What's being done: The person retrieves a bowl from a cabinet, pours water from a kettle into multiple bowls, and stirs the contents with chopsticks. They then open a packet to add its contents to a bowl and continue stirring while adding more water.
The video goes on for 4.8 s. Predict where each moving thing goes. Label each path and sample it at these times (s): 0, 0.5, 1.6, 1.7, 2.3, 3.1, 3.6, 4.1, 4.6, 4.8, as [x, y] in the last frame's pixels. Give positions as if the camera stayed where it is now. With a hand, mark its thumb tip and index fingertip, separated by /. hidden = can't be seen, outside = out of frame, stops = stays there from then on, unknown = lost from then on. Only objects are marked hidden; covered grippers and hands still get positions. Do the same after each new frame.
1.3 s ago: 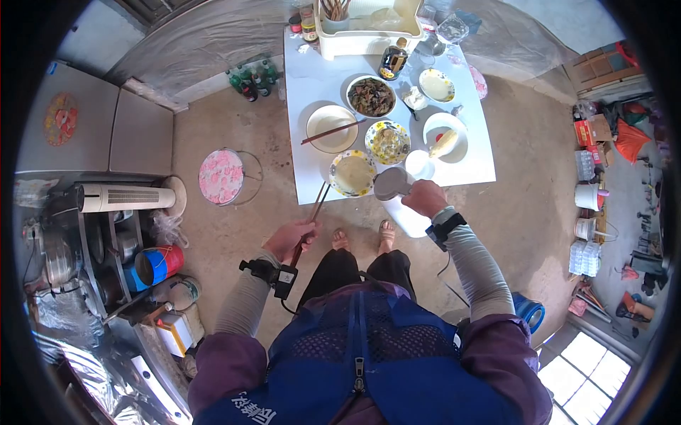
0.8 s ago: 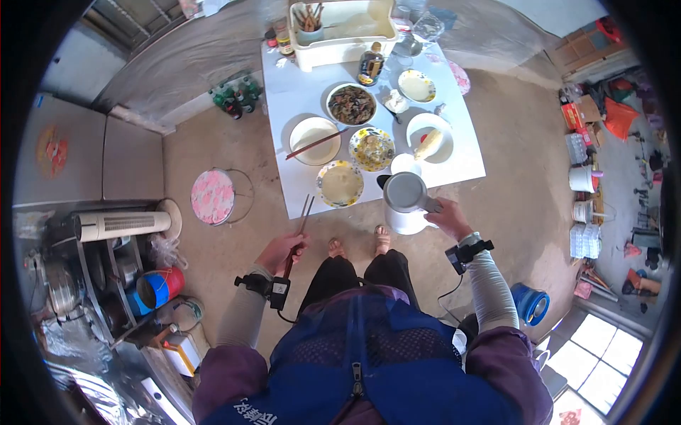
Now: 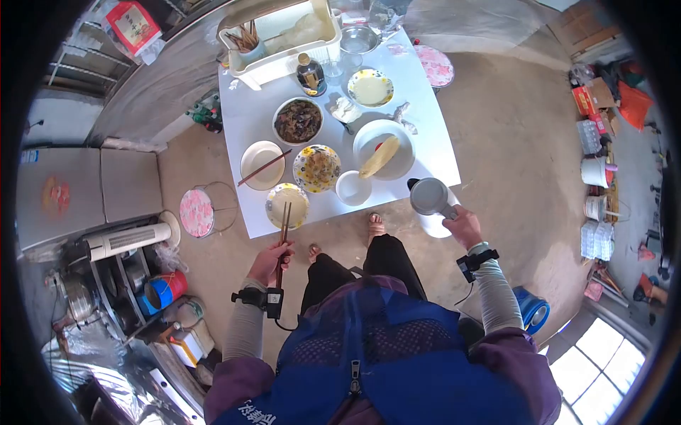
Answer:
white kettle with grey lid: [432, 206] [395, 210] [388, 219] [392, 218] [467, 240] [490, 236] [287, 140] [232, 105] [242, 98] [241, 96]
pair of dark wooden chopsticks: [283, 242] [273, 272] [254, 293] [254, 290] [279, 256] [282, 270] [244, 312] [271, 350] [275, 341] [268, 335]
left hand: [284, 244]/[292, 243] [275, 274]/[282, 272] [257, 297]/[261, 296] [257, 294]/[260, 294] [283, 264]/[286, 265] [286, 278]/[289, 277] [249, 317]/[253, 316] [277, 350]/[282, 349] [281, 342]/[287, 343] [275, 337]/[282, 339]
right hand: [446, 220]/[451, 213] [406, 214]/[413, 209] [395, 222]/[404, 215] [400, 224]/[409, 215] [477, 260]/[481, 252] [504, 260]/[508, 255] [325, 158]/[327, 149] [242, 109]/[247, 105] [250, 103]/[255, 97] [247, 102]/[253, 96]

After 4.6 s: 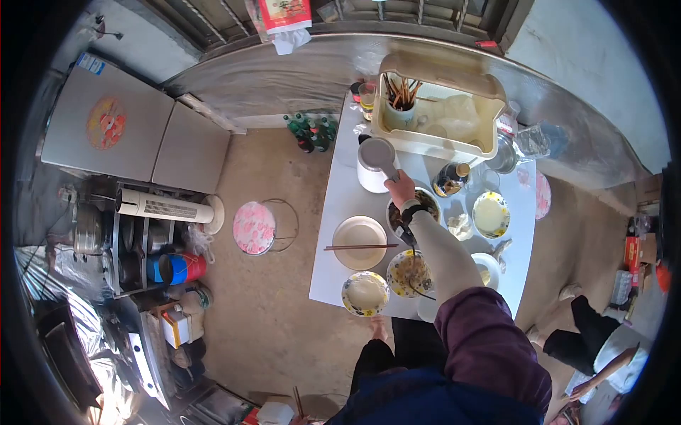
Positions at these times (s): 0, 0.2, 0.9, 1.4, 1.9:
pair of dark wooden chopsticks: [299, 405] [297, 400] [308, 355] [477, 388] [550, 401]
left hand: [306, 408]/[310, 410] [303, 404]/[308, 407] [306, 351]/[318, 354] [476, 387]/[483, 391] [570, 419]/[573, 412]
right hand: [386, 181]/[392, 175] [384, 177]/[390, 172] [375, 367]/[375, 342] [450, 415]/[466, 409] [548, 400]/[550, 397]

